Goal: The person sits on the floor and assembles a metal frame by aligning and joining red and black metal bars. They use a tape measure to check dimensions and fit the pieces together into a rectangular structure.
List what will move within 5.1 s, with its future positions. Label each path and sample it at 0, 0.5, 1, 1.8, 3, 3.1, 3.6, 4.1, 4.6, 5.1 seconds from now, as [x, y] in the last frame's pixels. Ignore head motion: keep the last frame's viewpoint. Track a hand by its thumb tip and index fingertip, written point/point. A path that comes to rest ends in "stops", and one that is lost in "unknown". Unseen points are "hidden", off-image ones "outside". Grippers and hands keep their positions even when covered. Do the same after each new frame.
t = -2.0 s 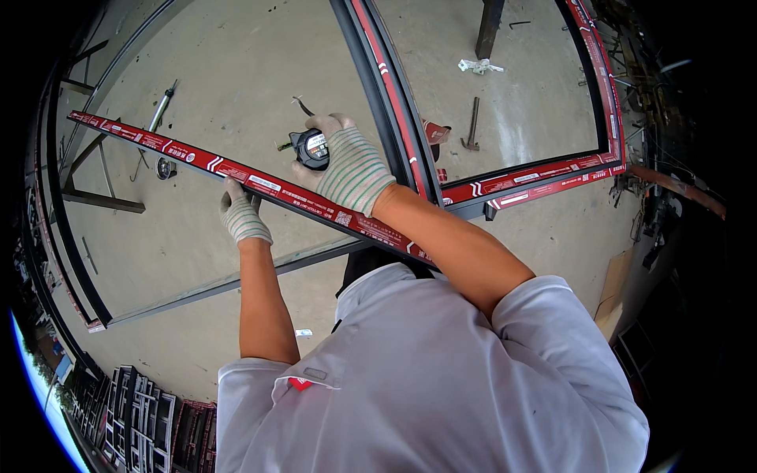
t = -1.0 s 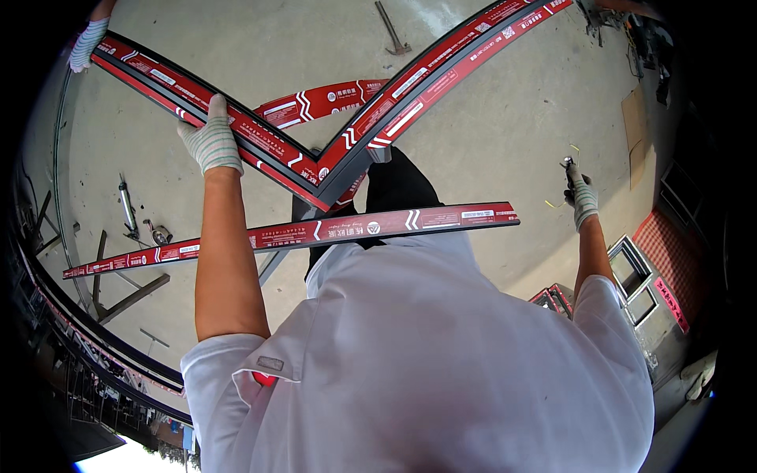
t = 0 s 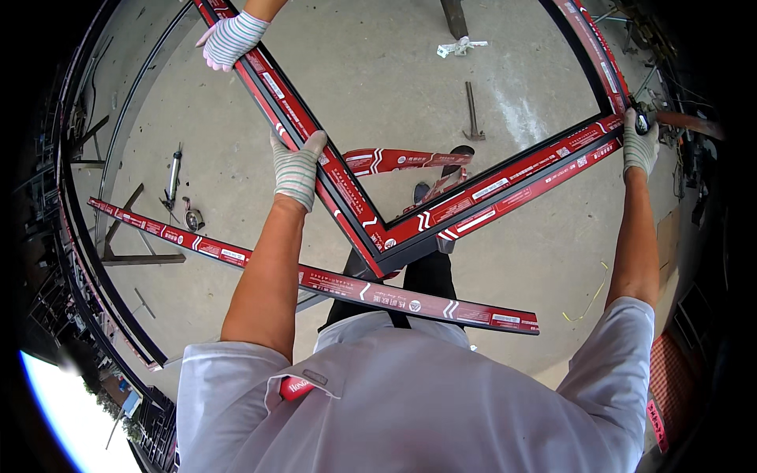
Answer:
long red and black metal bar: [237, 255] [237, 255] [237, 255] [237, 255] [237, 255] [237, 255] [251, 265] [256, 264] [239, 263] [223, 265]
tape measure with green blade: [640, 121] [631, 122] [613, 126] [628, 106] [468, 174] [466, 173] [466, 171] [468, 169] [464, 175] [463, 175]
rectangular red and black metal frame: [420, 77] [414, 106] [412, 100] [433, 83] [429, 106] stops
left hand: [323, 135]/[290, 120] [329, 133]/[293, 120] [334, 139]/[289, 122] [316, 133]/[290, 124] [272, 273]/[280, 263] [277, 272]/[285, 265] [291, 261]/[304, 268] [289, 260]/[301, 263] stops
right hand: [627, 108]/[654, 124] [597, 64]/[600, 58] [423, 101]/[442, 89] [614, 101]/[637, 92] [466, 157]/[478, 123] [466, 158]/[478, 124] [464, 158]/[477, 124] [462, 156]/[477, 122] [457, 161]/[469, 123] [455, 161]/[465, 124]

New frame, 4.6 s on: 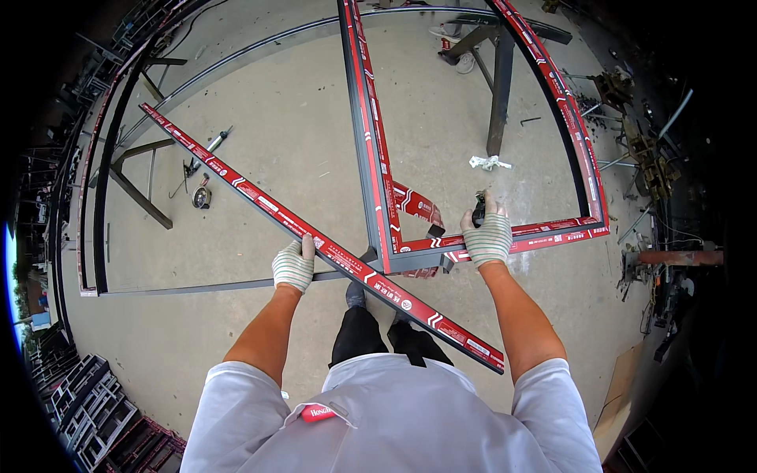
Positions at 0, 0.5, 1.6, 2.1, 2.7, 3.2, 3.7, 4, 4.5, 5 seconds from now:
long red and black metal bar: [274, 209] [261, 202] [273, 207] [288, 218] stops

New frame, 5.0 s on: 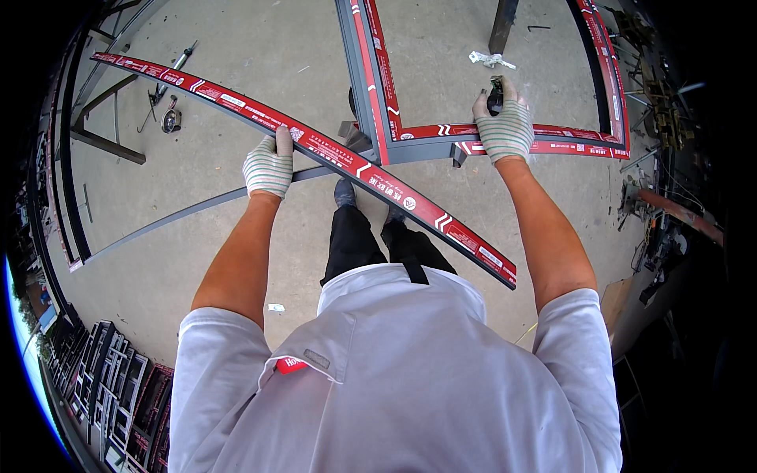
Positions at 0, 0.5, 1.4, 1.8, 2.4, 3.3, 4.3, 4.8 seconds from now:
long red and black metal bar: [258, 114] [254, 116] [228, 99] [224, 94] [203, 96] [193, 120] [153, 82] [170, 81]
tape measure with green blade: [496, 97] [494, 101] [495, 100] [505, 99] [342, 150] [448, 216] [351, 171] [265, 116]
left hand: [284, 127]/[284, 142] [286, 130]/[285, 143] [294, 130]/[291, 147] [294, 128]/[294, 150] [287, 147]/[297, 148] [234, 125]/[247, 119] [135, 79]/[149, 71] [182, 78]/[198, 74]
right hand: [483, 97]/[502, 80] [484, 102]/[502, 82] [485, 104]/[503, 82] [491, 100]/[513, 81] [326, 160]/[345, 116] [440, 208]/[439, 170] [385, 169]/[389, 162] [272, 115]/[289, 112]

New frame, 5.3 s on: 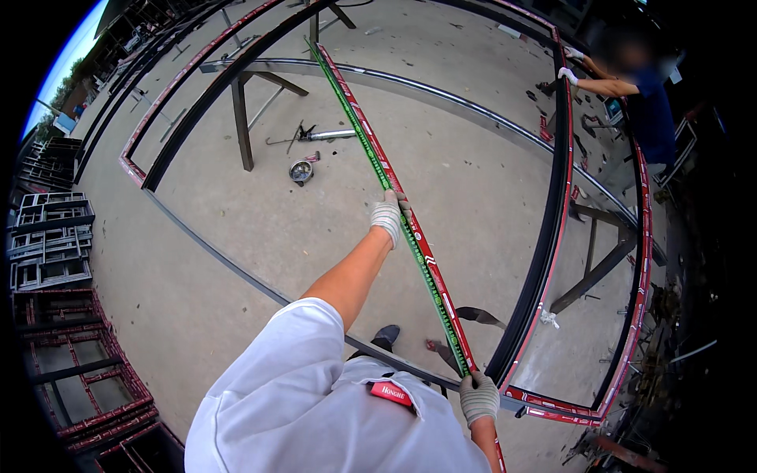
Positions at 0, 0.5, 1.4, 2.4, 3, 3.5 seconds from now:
long red and black metal bar: [406, 210] [404, 205] [405, 211] [432, 277] [438, 318] [429, 311]
tape measure with green blade: [472, 380] [468, 371] [464, 373] [464, 367] [481, 434] outside
left hand: [390, 189]/[403, 198] [391, 185]/[403, 195] [392, 192]/[403, 201] [437, 284]/[456, 303] [430, 256]/[443, 268] [425, 241]/[431, 255]
right hand: [470, 378]/[472, 378] [465, 367]/[467, 368] [462, 369]/[465, 368] [462, 363]/[461, 363] [488, 435]/[488, 432] outside

